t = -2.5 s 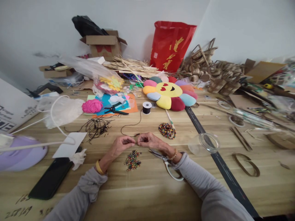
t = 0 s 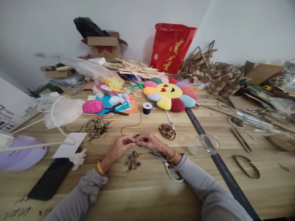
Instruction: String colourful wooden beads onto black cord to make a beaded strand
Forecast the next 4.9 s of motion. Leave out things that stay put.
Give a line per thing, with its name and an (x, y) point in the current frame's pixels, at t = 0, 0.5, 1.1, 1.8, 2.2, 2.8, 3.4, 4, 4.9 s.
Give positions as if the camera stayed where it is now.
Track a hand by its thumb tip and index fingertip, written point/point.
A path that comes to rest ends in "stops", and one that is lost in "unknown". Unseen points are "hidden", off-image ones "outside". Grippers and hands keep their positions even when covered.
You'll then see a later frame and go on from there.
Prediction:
left hand: (136, 145)/(135, 143) (135, 145)/(134, 143) (137, 146)/(134, 145) (136, 144)/(134, 144) (134, 143)/(132, 143) (135, 144)/(134, 145) (135, 145)/(134, 146) (134, 151)/(136, 154) (133, 145)/(134, 146)

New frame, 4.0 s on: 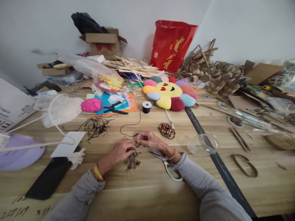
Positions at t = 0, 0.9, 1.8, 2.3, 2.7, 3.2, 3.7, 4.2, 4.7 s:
left hand: (134, 150)/(135, 153) (133, 144)/(133, 145) (133, 145)/(134, 143) (134, 145)/(134, 144) (134, 145)/(134, 145) (133, 145)/(133, 147) (132, 150)/(134, 153) (131, 151)/(134, 153) (130, 153)/(130, 156)

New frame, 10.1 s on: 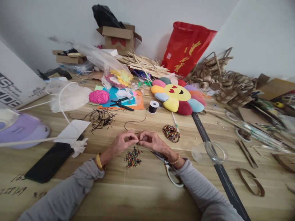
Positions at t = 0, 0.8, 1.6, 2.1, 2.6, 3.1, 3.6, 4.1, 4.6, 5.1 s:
left hand: (139, 140)/(137, 143) (135, 145)/(134, 147) (131, 147)/(133, 148) (135, 145)/(134, 144) (135, 146)/(135, 145) (135, 146)/(135, 145) (136, 146)/(137, 145) (137, 146)/(136, 145) (138, 144)/(136, 145) (136, 141)/(134, 142)

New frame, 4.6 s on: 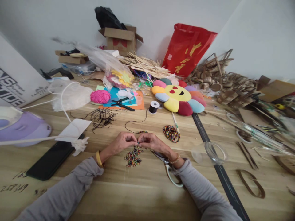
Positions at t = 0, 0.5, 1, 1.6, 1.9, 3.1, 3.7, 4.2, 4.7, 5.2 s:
left hand: (138, 144)/(136, 144) (137, 140)/(135, 141) (138, 141)/(136, 142) (135, 145)/(134, 146) (127, 153)/(128, 154) (133, 142)/(133, 142) (135, 142)/(134, 141) stops

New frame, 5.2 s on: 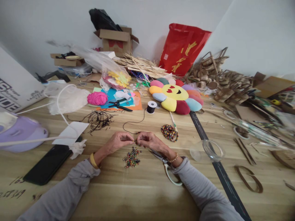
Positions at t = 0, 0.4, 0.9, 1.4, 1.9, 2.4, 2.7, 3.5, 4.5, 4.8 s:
black cord strung with colourful beads: (136, 139) (136, 139) (136, 140) (136, 140) (137, 140) (137, 140) (137, 140) (138, 143) (145, 135) (145, 135)
left hand: (134, 143)/(133, 143) (134, 143)/(133, 142) (134, 143)/(133, 142) (134, 143)/(133, 142) (135, 143)/(135, 143) (137, 144)/(135, 144) (136, 141)/(134, 143) (136, 141)/(134, 142) (128, 132)/(129, 133) (132, 134)/(136, 132)
right hand: (138, 143)/(139, 144) (138, 143)/(139, 144) (138, 143)/(139, 144) (138, 143)/(139, 144) (137, 144)/(138, 144) (136, 145)/(138, 144) (136, 144)/(138, 143) (137, 144)/(137, 144) (149, 135)/(152, 136) (147, 136)/(148, 137)

